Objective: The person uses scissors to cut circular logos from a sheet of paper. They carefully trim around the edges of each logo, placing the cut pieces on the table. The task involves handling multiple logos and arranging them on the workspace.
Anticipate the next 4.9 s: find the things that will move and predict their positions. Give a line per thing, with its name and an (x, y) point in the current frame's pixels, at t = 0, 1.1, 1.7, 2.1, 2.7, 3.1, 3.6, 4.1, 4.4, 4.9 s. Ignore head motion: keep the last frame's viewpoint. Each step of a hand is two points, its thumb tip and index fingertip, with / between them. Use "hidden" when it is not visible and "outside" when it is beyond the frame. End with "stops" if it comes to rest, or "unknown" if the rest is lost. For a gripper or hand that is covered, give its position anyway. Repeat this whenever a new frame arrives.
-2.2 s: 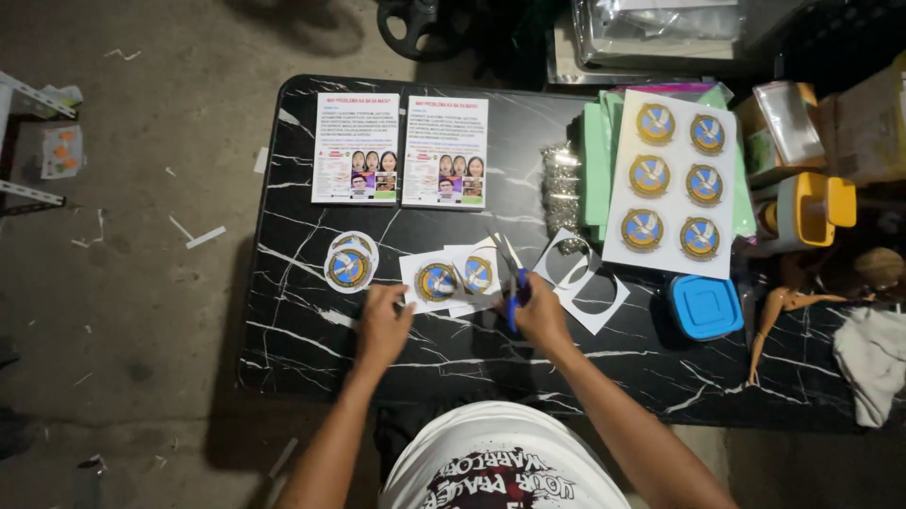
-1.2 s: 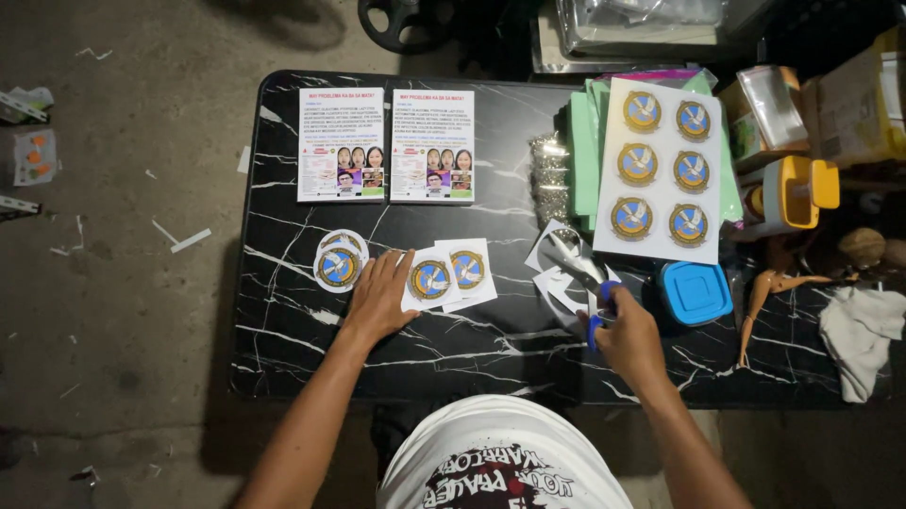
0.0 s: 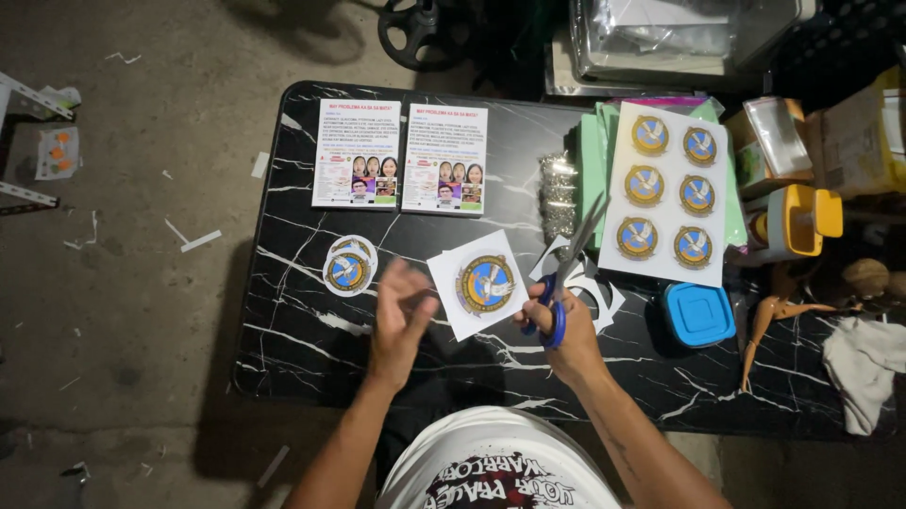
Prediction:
blue-handled scissors: (561, 280) (527, 348) (535, 348) (545, 346) (545, 347) (547, 347) (551, 351) (555, 352) (558, 355) (566, 358)
left hand: (443, 310)/(411, 264) (496, 329)/(492, 308) (504, 336)/(500, 319) (512, 348)/(516, 350) (511, 351)/(514, 342) (510, 352)/(510, 332) (506, 349)/(509, 325) (502, 352)/(505, 330) stops
right hand: (527, 304)/(530, 294) (506, 404)/(508, 378) (510, 396)/(510, 381) (518, 406)/(511, 370) (518, 401)/(518, 377) (523, 396)/(520, 381) (530, 397)/(533, 388) (539, 397)/(545, 395) (547, 401)/(553, 396) (561, 405)/(563, 400)

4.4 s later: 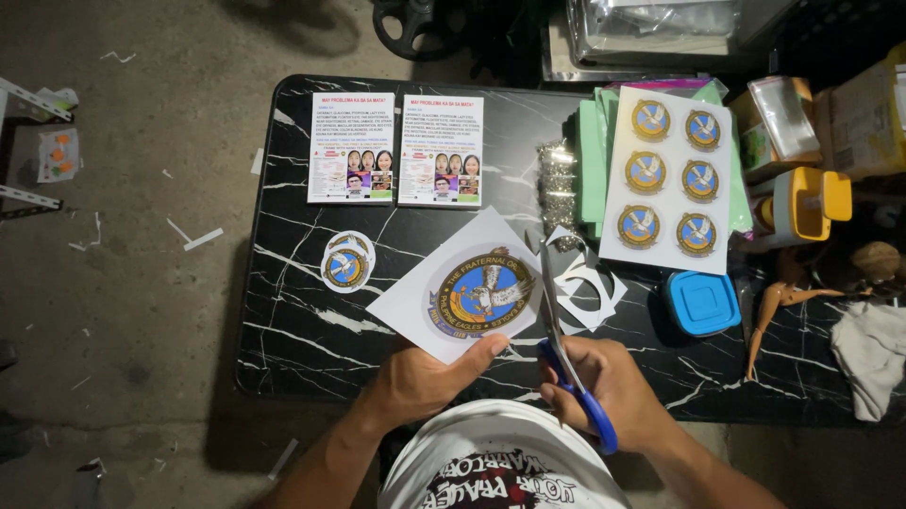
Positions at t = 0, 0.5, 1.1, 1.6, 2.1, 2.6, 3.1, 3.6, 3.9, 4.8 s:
blue-handled scissors: (558, 346) (566, 349) (562, 342) (530, 350) (534, 346) (539, 347) (548, 352) (557, 352) (562, 353) (526, 360)
paper piece with one eagle logo: (483, 291) (481, 293) (485, 283) (472, 293) (478, 301) (476, 299) (472, 301) (471, 304) (472, 305) (458, 295)
left hand: (497, 345)/(502, 323) (495, 346)/(500, 321) (503, 378)/(503, 334) (494, 320)/(491, 299) (499, 327)/(505, 317) (494, 327)/(495, 306) (493, 331)/(492, 304) (489, 339)/(485, 312) (486, 341)/(485, 315) (476, 315)/(475, 298)
right hand: (547, 393)/(553, 388) (561, 397)/(563, 392) (548, 393)/(554, 388) (507, 400)/(511, 389) (511, 394)/(506, 372) (517, 393)/(523, 387) (532, 397)/(538, 391) (560, 402)/(563, 395) (565, 405)/(573, 395) (509, 407)/(515, 401)

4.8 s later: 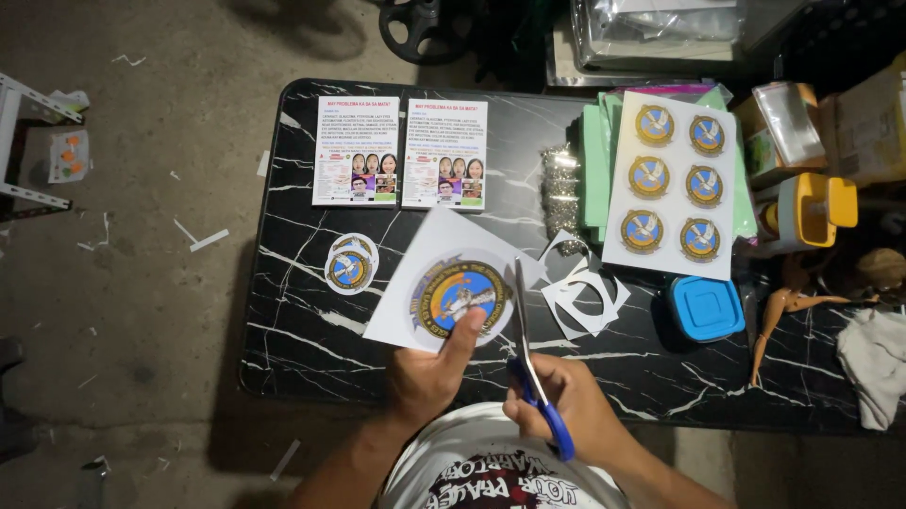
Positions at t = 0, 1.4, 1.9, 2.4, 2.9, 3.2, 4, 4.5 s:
blue-handled scissors: (527, 362) (553, 353) (563, 353) (572, 352) (541, 352) (518, 359) (532, 349) (542, 351)
paper piece with one eagle logo: (459, 297) (471, 306) (472, 307) (472, 309) (469, 284) (457, 290) (473, 300) (471, 300)
left hand: (477, 316)/(476, 300) (489, 333)/(483, 302) (488, 336)/(484, 306) (485, 337)/(484, 300) (495, 343)/(476, 281) (480, 309)/(477, 290) (499, 320)/(494, 295) (495, 322)/(492, 299)
right hand: (509, 409)/(516, 403) (542, 398)/(551, 393) (560, 406)/(571, 394) (576, 412)/(589, 393) (521, 399)/(526, 398) (497, 409)/(503, 400) (507, 394)/(506, 379) (521, 396)/(527, 387)

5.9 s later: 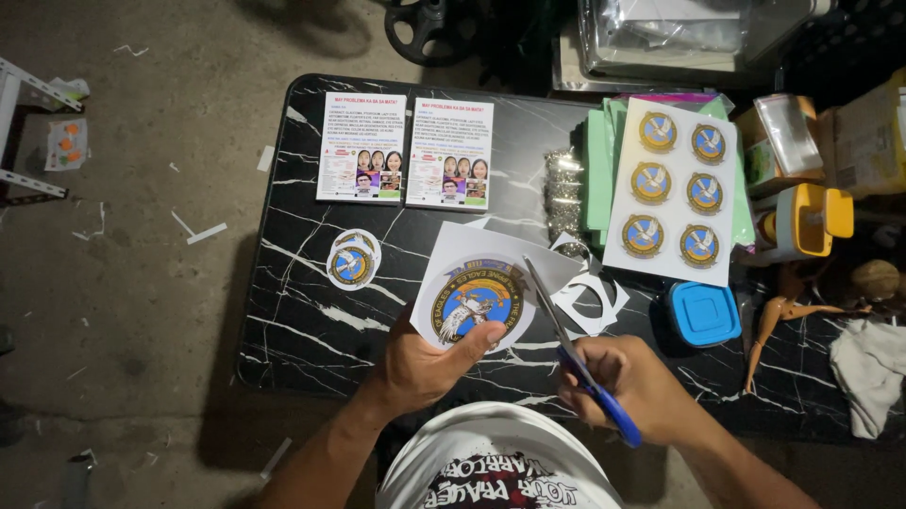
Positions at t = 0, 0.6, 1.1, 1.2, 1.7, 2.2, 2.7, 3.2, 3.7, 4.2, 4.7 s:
blue-handled scissors: (569, 351) (569, 339) (576, 340) (578, 342) (589, 343) (559, 344) (533, 343) (541, 340) (548, 342) (557, 346) (565, 347)
left hand: (497, 331)/(494, 305) (507, 340)/(506, 321) (502, 342)/(505, 321) (502, 342)/(504, 323) (502, 349)/(501, 324) (507, 345)/(508, 304) (501, 315)/(501, 302) (502, 319)/(503, 304) (501, 320)/(499, 303) (497, 323)/(494, 305) (497, 329)/(499, 320)
right hand: (566, 405)/(577, 392) (562, 392)/(569, 381) (585, 404)/(587, 381) (587, 406)/(592, 381) (599, 397)/(613, 384) (542, 398)/(548, 390) (509, 393)/(511, 373) (520, 386)/(521, 374) (527, 389)/(535, 380) (547, 398)/(553, 384) (559, 398)/(566, 387)

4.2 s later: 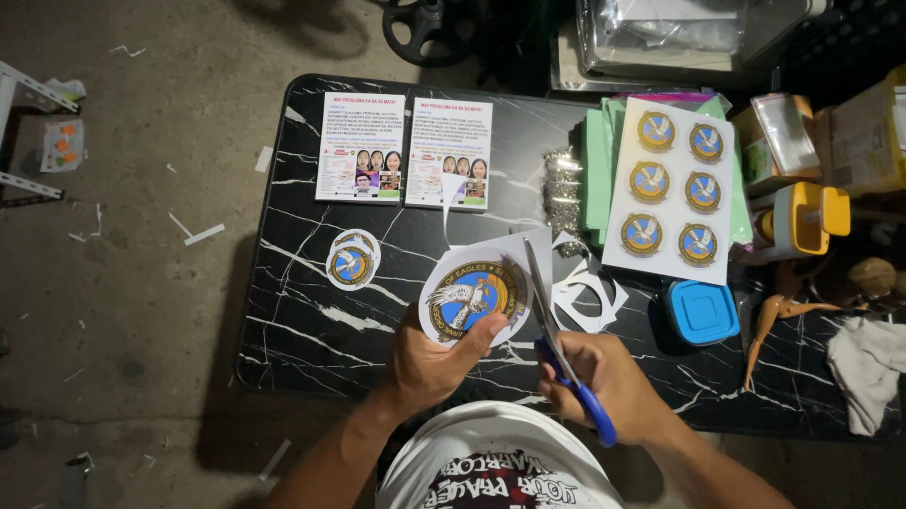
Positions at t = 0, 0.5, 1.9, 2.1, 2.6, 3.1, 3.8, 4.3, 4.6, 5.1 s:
blue-handled scissors: (556, 345) (564, 346) (577, 338) (583, 339) (593, 340) (592, 343) (535, 339) (540, 333) (543, 333) (552, 336)
paper piece with one eagle logo: (473, 300) (474, 304) (487, 311) (487, 314) (486, 319) (488, 322) (473, 289) stops
left hand: (498, 323)/(494, 304) (498, 329)/(499, 319) (503, 341)/(506, 325) (502, 348)/(504, 335) (501, 354)/(502, 338) (501, 356)/(502, 345) (497, 312)/(498, 296) (504, 318)/(505, 299) (502, 319)/(501, 297) (497, 321)/(498, 304)
right hand: (547, 397)/(553, 383) (559, 397)/(565, 387) (584, 399)/(589, 378) (592, 400)/(602, 380) (607, 389)/(623, 377) (610, 400)/(617, 384) (517, 390)/(522, 378) (522, 387)/(522, 371) (528, 386)/(531, 375) (542, 392)/(550, 381)

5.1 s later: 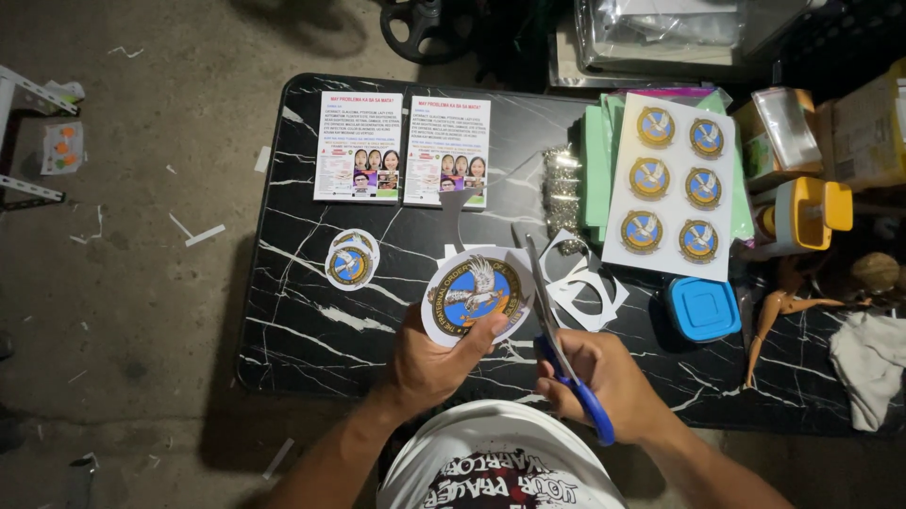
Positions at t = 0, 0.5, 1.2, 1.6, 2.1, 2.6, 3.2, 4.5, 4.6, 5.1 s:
blue-handled scissors: (553, 336) (564, 344) (568, 337) (574, 338) (583, 340) (591, 341) (606, 340) (600, 312) (598, 300) (538, 297)
paper piece with one eagle logo: (476, 296) (477, 299) (498, 309) (499, 309) (502, 308) (508, 307) (522, 300) (537, 276) (534, 280) (457, 279)
left hand: (497, 322)/(498, 304) (497, 328)/(500, 312) (510, 342)/(513, 329) (510, 342)/(511, 325) (514, 342)/(511, 331) (518, 342)/(516, 332) (532, 331)/(534, 317) (543, 292)/(538, 294) (541, 298)/(536, 297) (444, 296)/(444, 283)
right hand: (543, 393)/(551, 382) (564, 396)/(566, 387) (554, 395)/(558, 376) (563, 394)/(569, 382) (575, 398)/(582, 384) (594, 400)/(600, 386) (609, 393)/(621, 383) (583, 333)/(581, 338) (570, 318)/(567, 318) (516, 312)/(518, 306)

